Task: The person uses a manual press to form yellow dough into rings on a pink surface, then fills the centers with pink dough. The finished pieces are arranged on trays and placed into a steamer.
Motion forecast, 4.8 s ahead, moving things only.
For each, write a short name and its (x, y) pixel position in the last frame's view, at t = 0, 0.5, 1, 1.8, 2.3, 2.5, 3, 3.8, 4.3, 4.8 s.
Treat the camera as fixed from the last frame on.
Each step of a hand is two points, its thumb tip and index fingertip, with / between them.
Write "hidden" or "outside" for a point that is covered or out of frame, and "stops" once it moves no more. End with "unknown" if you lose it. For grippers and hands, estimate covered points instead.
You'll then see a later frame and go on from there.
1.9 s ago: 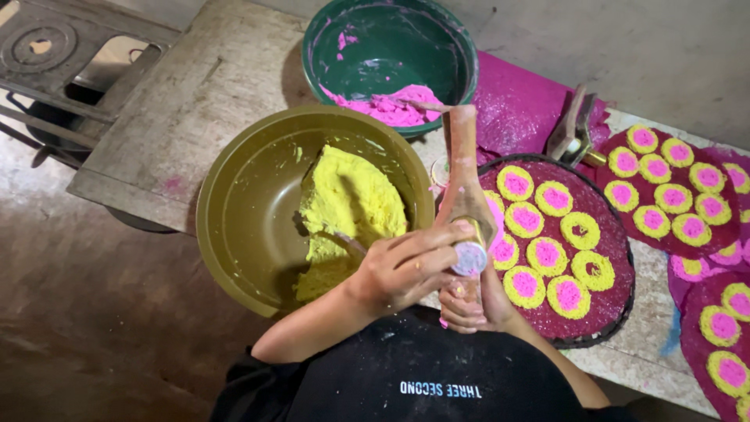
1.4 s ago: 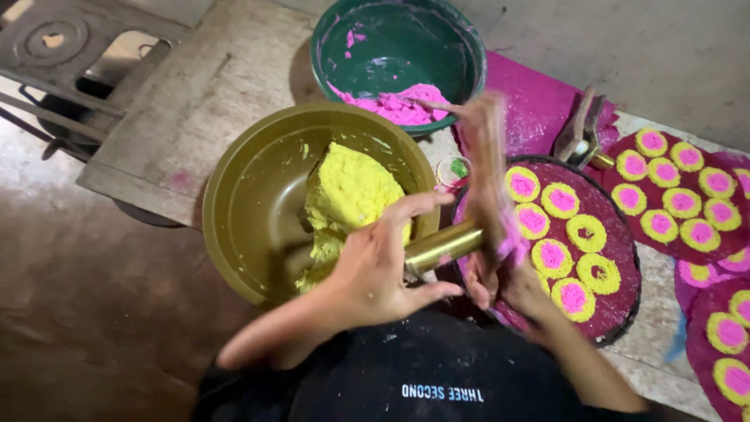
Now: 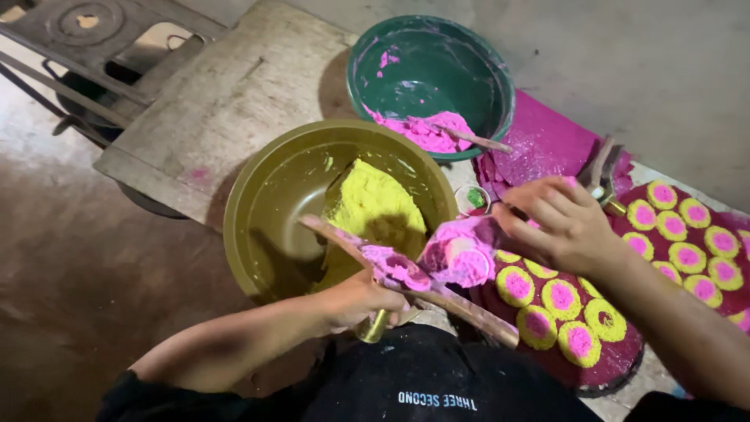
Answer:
wooden dough press with brass barrel, smeared with pink dough: (420, 275) (408, 268) (405, 268) (285, 177) (367, 191) (365, 206) (338, 205) (335, 181) stops
wooden spatula coated in pink dough: (473, 140) (473, 140) (473, 140) (469, 132) (432, 195) (438, 210) (426, 223) (392, 238) (398, 234) (400, 233)
left hand: (395, 309)/(402, 302) (399, 303)/(409, 289) (393, 301)/(402, 289) (308, 199)/(298, 181) (383, 200)/(381, 177) (383, 201)/(393, 181) (354, 224)/(358, 217) (343, 190)/(324, 144) (340, 194)/(338, 168) (353, 194)/(337, 152)
right hand: (517, 231)/(500, 212) (487, 285)/(496, 301) (488, 283)/(465, 286) (484, 139)/(484, 134) (461, 202)/(459, 207) (454, 213)/(448, 216) (490, 247)/(469, 225) (419, 257)/(406, 237) (415, 257)/(405, 232) (426, 253)/(415, 236)

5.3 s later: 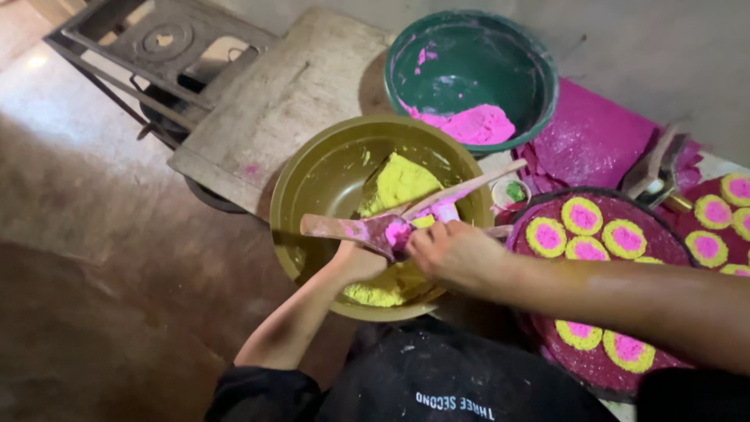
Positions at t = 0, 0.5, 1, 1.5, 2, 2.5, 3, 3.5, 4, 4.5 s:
wooden dough press with brass barrel, smeared with pink dough: (390, 226) (385, 214) (361, 182) (350, 168) (351, 145) (512, 273) (582, 299) outside outside (654, 307)
wooden spatula coated in pink dough: (471, 233) (465, 226) (406, 203) (416, 212) (518, 121) stops
round black tray with pink mat and dough rings: (604, 285) (604, 285) (604, 285) (604, 285) (604, 285) (604, 285) (604, 285) (561, 283) (553, 270) (563, 267)
left hand: (405, 235)/(408, 224) (401, 236)/(403, 212) (370, 187)/(355, 159) (363, 183)/(358, 136) (359, 189)/(371, 171) (520, 258)/(540, 296) (575, 311)/(578, 300) (486, 320)/(468, 281) (466, 265)/(461, 238) (511, 271)/(494, 229)
right hand: (428, 254)/(422, 237) (424, 240)/(423, 230) (428, 235)/(413, 201) (430, 226)/(424, 206) (468, 109)/(485, 49) (618, 325)/(632, 291) (646, 376)/(642, 274) (677, 402)/(694, 373) (686, 390)/(701, 347) (656, 379)/(627, 336)

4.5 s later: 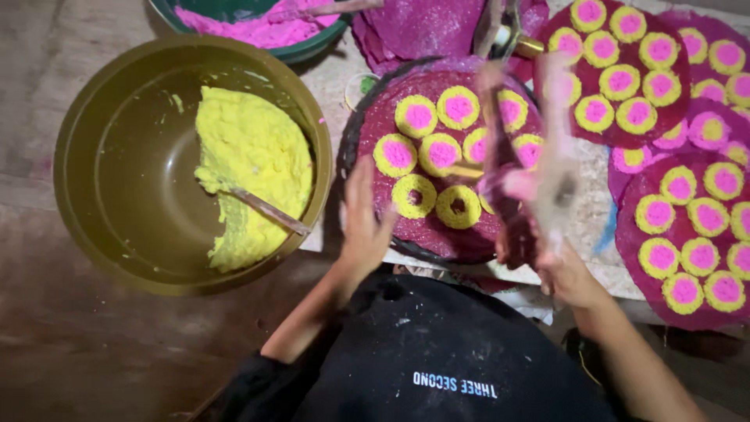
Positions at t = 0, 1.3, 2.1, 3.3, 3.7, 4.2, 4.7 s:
wooden dough press with brass barrel, smeared with pink dough: (527, 184) (446, 177) (494, 184) outside outside outside outside
left hand: (393, 195)/(362, 156) (345, 109)/(367, 105) (413, 108)/(431, 110) (200, 218)/(220, 205) (257, 216)/(272, 216) (422, 224)/(433, 220) (628, 279)/(633, 278)
right hand: (539, 258)/(512, 217) (488, 194)/(481, 234) (531, 211)/(521, 246) outside outside (664, 260)/(698, 244) outside

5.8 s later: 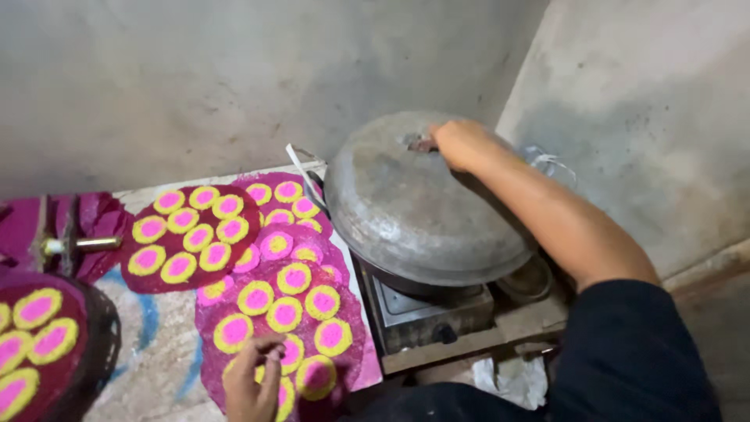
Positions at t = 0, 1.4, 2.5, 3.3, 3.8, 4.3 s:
domed metal steamer lid: (424, 193) (556, 175) (587, 202) (587, 202) (587, 202) hidden
strap-handled steamer tray with pink mat and cakes: hidden (409, 177) (423, 193) (398, 189) (403, 179) (392, 209)
left hand: (274, 348)/(279, 336) (272, 272)/(273, 264) (296, 151)/(298, 158) (273, 141)/(278, 150) (243, 190)/(226, 182) outside
right hand: (443, 142)/(435, 137) (586, 145)/(581, 136) (540, 178)/(543, 171) (492, 160)/(489, 154) (520, 172)/(531, 149) unknown

